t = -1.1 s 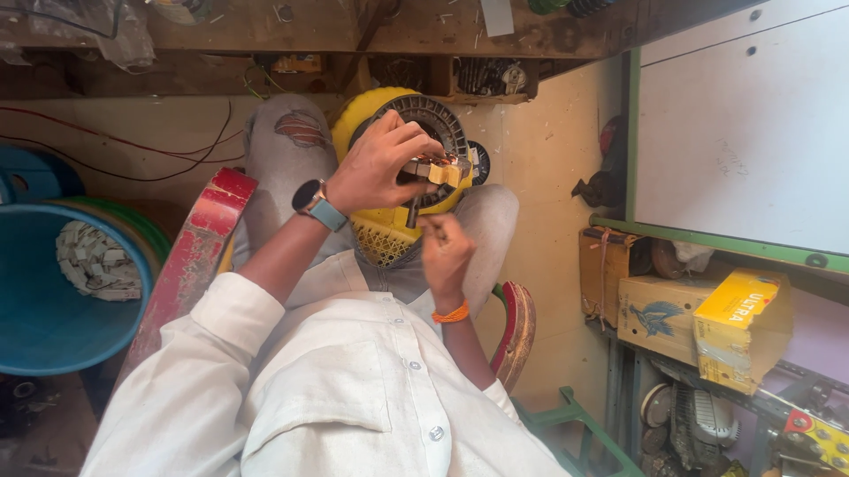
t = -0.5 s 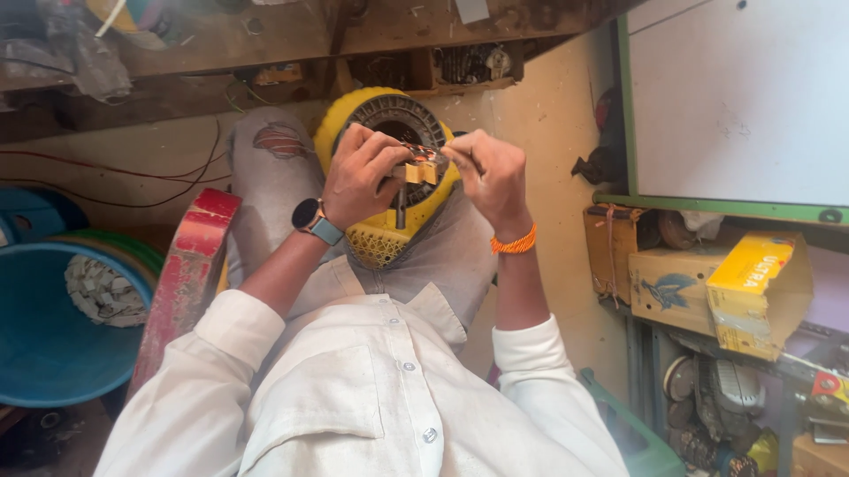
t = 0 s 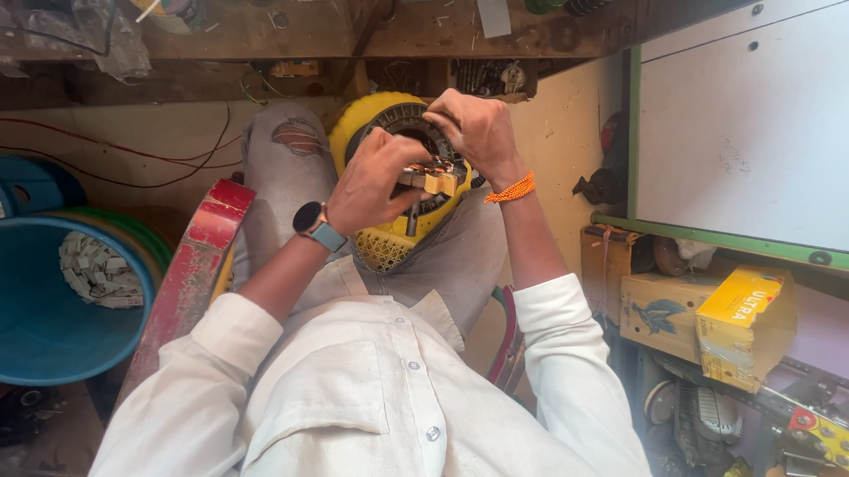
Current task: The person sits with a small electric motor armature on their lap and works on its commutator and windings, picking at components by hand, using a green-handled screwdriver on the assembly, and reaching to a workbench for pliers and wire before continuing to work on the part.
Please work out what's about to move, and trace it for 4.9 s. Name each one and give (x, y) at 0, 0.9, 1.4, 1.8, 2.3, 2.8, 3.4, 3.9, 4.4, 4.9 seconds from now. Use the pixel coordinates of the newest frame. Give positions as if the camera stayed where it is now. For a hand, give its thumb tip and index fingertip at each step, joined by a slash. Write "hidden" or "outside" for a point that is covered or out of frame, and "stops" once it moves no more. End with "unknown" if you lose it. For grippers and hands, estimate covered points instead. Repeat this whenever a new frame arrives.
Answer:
thin copper wire: (430, 129) (414, 204) (464, 191) (443, 152) (427, 136) (427, 204) (459, 194) (452, 146) (421, 144) (428, 203)
left hand: (430, 189)/(427, 147) (425, 183)/(436, 152) (417, 183)/(427, 161) (418, 180)/(428, 162) (413, 156)/(400, 91) (426, 174)/(438, 146) (425, 183)/(435, 155) (428, 181)/(435, 152) (421, 164)/(400, 96) (420, 170)/(434, 143)
right hand: (409, 99)/(423, 96) (409, 213)/(414, 215) (474, 197)/(478, 195) (445, 139)/(449, 136) (432, 119)/(434, 118) (432, 215)/(437, 215) (465, 202)/(468, 198) (455, 137)/(457, 133) (421, 134)/(424, 128) (436, 213)/(438, 210)

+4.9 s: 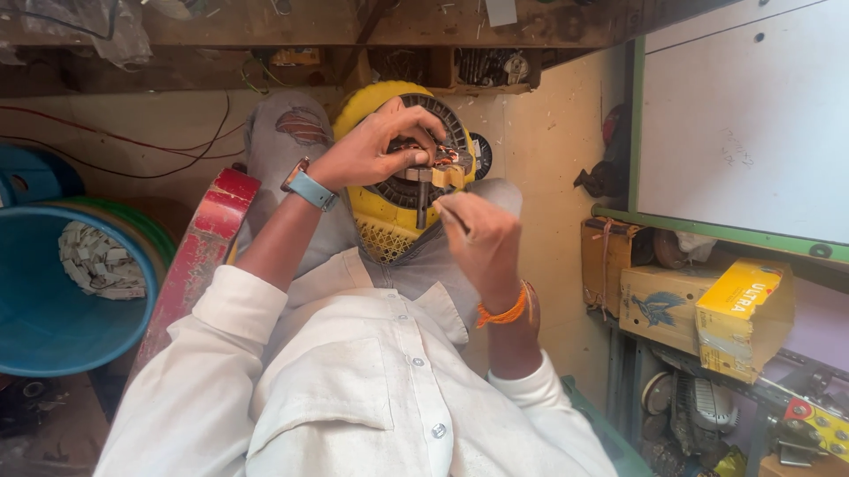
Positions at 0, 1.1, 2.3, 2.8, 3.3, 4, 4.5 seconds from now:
thin copper wire: (434, 195) (468, 189) (431, 136) (435, 200) (467, 196) (436, 127) (436, 146)
left hand: (426, 161)/(440, 133) (416, 175)/(434, 154) (436, 148)/(428, 68) (425, 163)/(439, 137) (423, 171)/(438, 154) (429, 181)/(439, 151) (434, 151)/(437, 91)
right hand: (442, 205)/(444, 202) (483, 200)/(483, 192) (436, 132)/(439, 126) (440, 210)/(445, 212) (472, 203)/(474, 200) (434, 96)/(431, 91) (441, 141)/(446, 140)

